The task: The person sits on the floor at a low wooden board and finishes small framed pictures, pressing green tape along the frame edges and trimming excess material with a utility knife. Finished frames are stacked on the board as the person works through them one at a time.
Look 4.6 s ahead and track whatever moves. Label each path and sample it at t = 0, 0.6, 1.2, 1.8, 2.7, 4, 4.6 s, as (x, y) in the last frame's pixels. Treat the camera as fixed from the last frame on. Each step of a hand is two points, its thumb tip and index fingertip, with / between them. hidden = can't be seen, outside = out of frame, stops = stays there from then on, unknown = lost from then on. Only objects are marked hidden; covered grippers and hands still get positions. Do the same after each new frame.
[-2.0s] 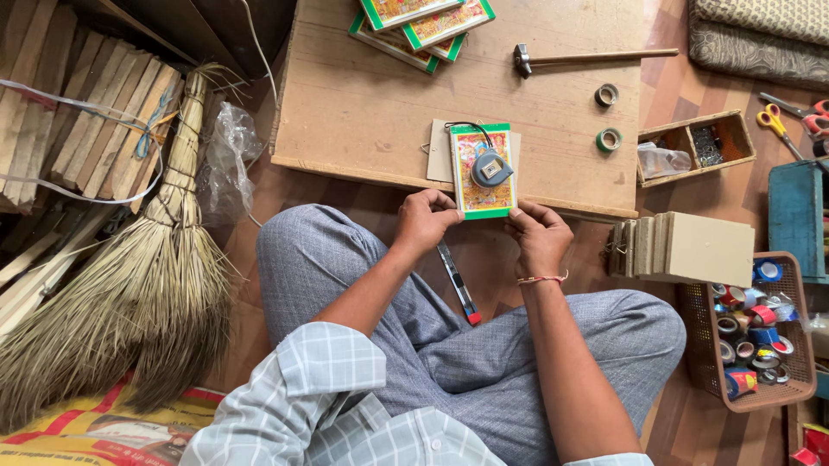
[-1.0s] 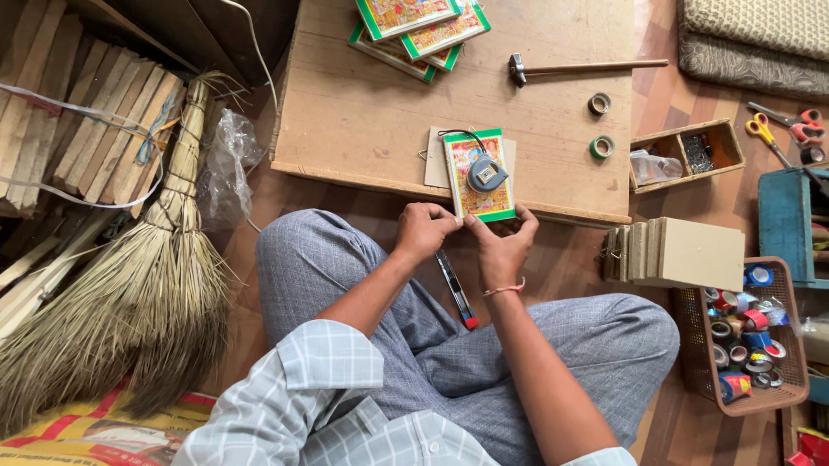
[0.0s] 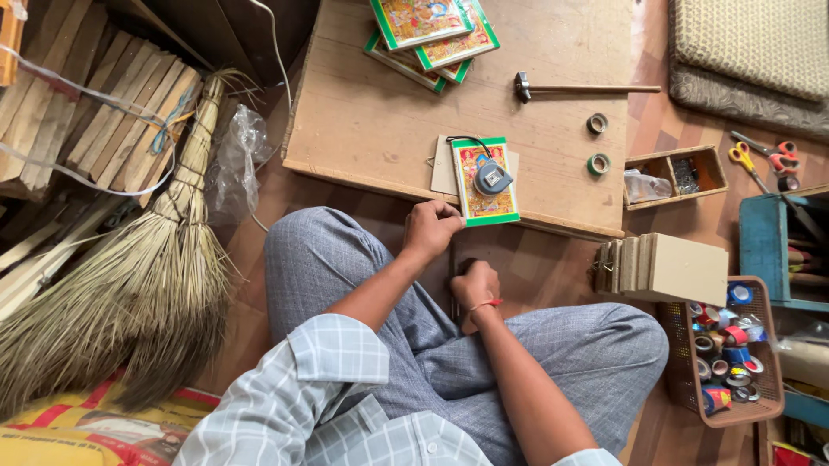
green-edged framed picture: (486, 183) (486, 183) (486, 183) (490, 188) (491, 183) (449, 42) (449, 42)
grey-blue tape measure: (492, 179) (492, 179) (492, 179) (492, 179) (558, 191) (581, 192) (581, 192)
utility knife with red end: (456, 278) (475, 282) (476, 271) (464, 280) stops
green tape roll: hidden hidden hidden (455, 233) (462, 236) (458, 226) (471, 247)
beige backing board with hook: (689, 271) (689, 271) (689, 271) (689, 271) (689, 271) (705, 269) (562, 211)
left hand: (464, 218)/(458, 218) (460, 227)/(460, 224) (457, 224)/(460, 218) (459, 207)/(461, 222) (478, 218)/(476, 223) (466, 202)/(468, 212) (483, 223)/(485, 232)
right hand: (460, 279)/(463, 272) (471, 273)/(473, 239) (469, 270)/(466, 240) (469, 227)/(502, 208) (540, 184)/(567, 179) (691, 294)/(710, 232) (533, 196)/(587, 189)

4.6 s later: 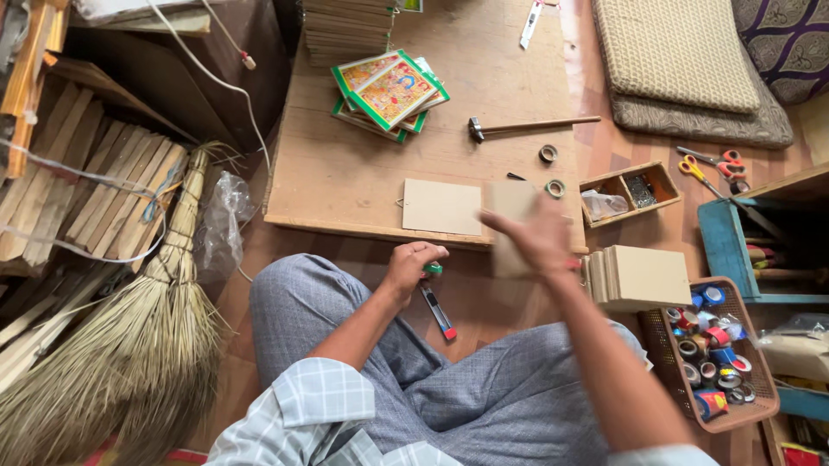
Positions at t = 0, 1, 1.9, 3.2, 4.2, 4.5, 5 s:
green tape roll: (433, 269) (406, 263) (406, 263) (431, 265) hidden hidden hidden
beige backing board with hook: (513, 228) (450, 208) stops
colourful deity picture print: (639, 359) (639, 359) (640, 368) (518, 225) (454, 202) stops
left hand: (441, 245)/(445, 253) (411, 238)/(413, 246) (411, 240)/(414, 249) (446, 243)/(447, 243) (427, 219)/(426, 198) stops
right hand: (483, 216)/(532, 206) (628, 372)/(676, 374) (658, 367)/(659, 365) (531, 261)/(533, 249) (474, 213)/(479, 209) stops

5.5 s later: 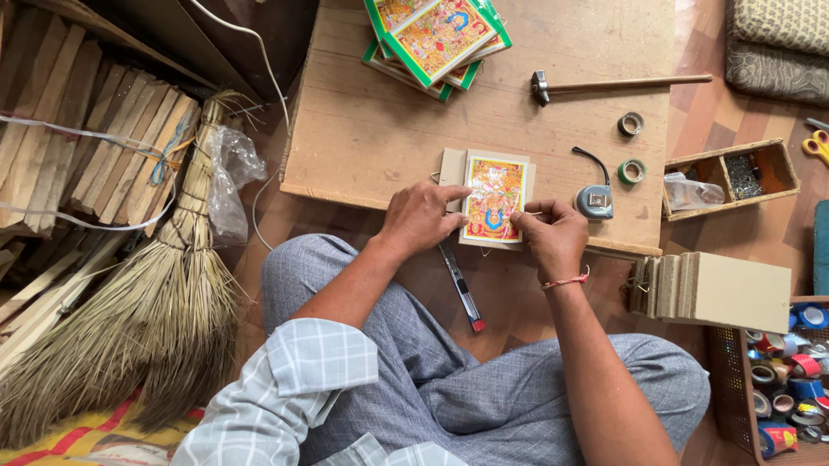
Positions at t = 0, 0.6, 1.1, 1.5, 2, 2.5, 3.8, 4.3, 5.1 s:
left hand: (466, 221)/(468, 191) (465, 221)/(467, 191) (465, 220)/(468, 189) (465, 221)/(467, 188) (466, 221)/(468, 192) (466, 224)/(468, 192) (459, 249)/(457, 239) (472, 289)/(484, 250) (484, 294)/(475, 255)
right hand: (516, 213)/(526, 209) (515, 213)/(525, 208) (514, 212)/(523, 206) (514, 211)/(524, 206) (515, 211)/(524, 207) (550, 204)/(567, 198) (515, 261)/(522, 243) (504, 283)/(500, 268) (492, 278)/(492, 276)

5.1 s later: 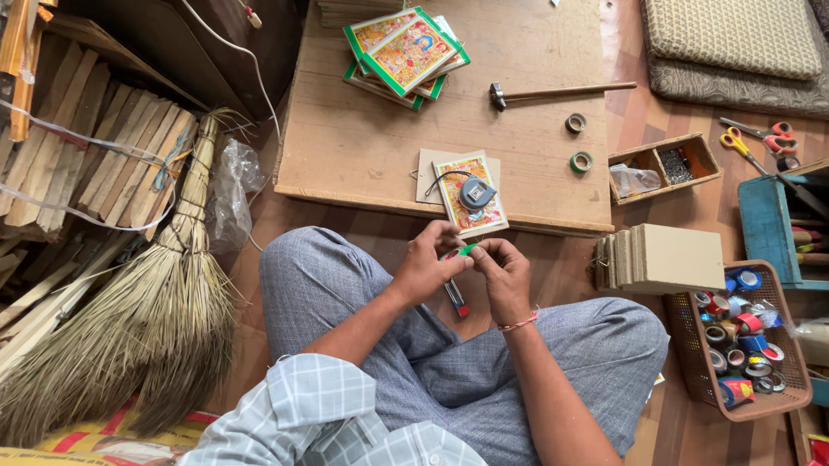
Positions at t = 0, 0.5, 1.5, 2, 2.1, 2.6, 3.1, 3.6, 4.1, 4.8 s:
utility knife with red end: (455, 294) (455, 294) (455, 294) (455, 294) (455, 294) (455, 294) (455, 294) (455, 294) (446, 279) (470, 256)
left hand: (471, 259)/(460, 229) (460, 237)/(440, 248) (457, 233)/(449, 234) (456, 233)/(450, 234) (456, 234)/(450, 235) (453, 232)/(448, 234) (455, 232)/(451, 237) (455, 232)/(456, 237) (461, 215)/(456, 217) (448, 223)/(457, 202)
right hand: (476, 249)/(475, 248) (512, 220)/(515, 224) (506, 219)/(507, 223) (507, 220)/(511, 218) (507, 221)/(510, 218) (507, 222)/(508, 218) (470, 229)/(503, 217) (511, 219)/(509, 217) (445, 278)/(450, 275) (472, 278)/(474, 242)

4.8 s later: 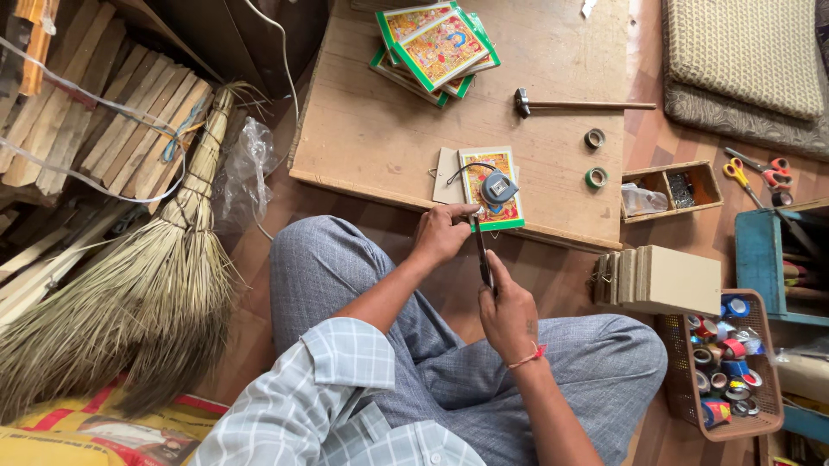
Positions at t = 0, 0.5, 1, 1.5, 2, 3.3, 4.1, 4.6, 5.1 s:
grey-blue tape measure: (499, 189) (499, 189) (499, 189) (499, 189) (499, 189) (499, 189) (499, 189) (574, 205) (496, 189)
utility knife with red end: (484, 263) (482, 267) (483, 264) (458, 293) (461, 273) stops
green tape roll: hidden hidden hidden hidden hidden (450, 224) (450, 252) (456, 247) (450, 251)
beige backing board with hook: (491, 190) (491, 190) (491, 190) (491, 190) (489, 185) (508, 203) (481, 203) (484, 196) (482, 195)
colourful deity picture print: (491, 190) (491, 190) (491, 190) (491, 190) (489, 185) (509, 203) (481, 201) (484, 195) (483, 194)
left hand: (463, 227)/(473, 206) (469, 223)/(477, 202) (468, 223)/(477, 202) (474, 214)/(467, 212) (461, 218)/(474, 201) (460, 208)/(464, 212) (464, 229)/(459, 241) (471, 226)/(461, 238) (472, 226)/(463, 234)
right hand: (486, 285)/(491, 249) (487, 299)/(487, 257) (488, 293)/(486, 253) (458, 296)/(451, 281) (475, 217)/(505, 200) (531, 192)/(551, 181) (473, 235)/(466, 238) (547, 212)/(577, 192) (478, 208)/(497, 178)

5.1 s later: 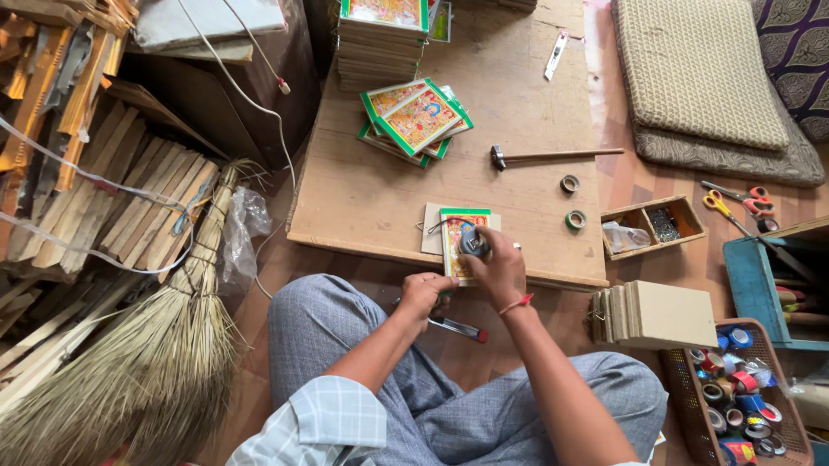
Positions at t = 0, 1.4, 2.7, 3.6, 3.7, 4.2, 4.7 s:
green tape roll: (440, 302) (465, 305) hidden hidden hidden hidden hidden
left hand: (459, 276)/(452, 284) (471, 314)/(469, 276) (452, 274)/(443, 276) (453, 280)/(443, 278) stops
right hand: (463, 259)/(478, 230) (479, 301)/(476, 297) (500, 276)/(501, 276) stops

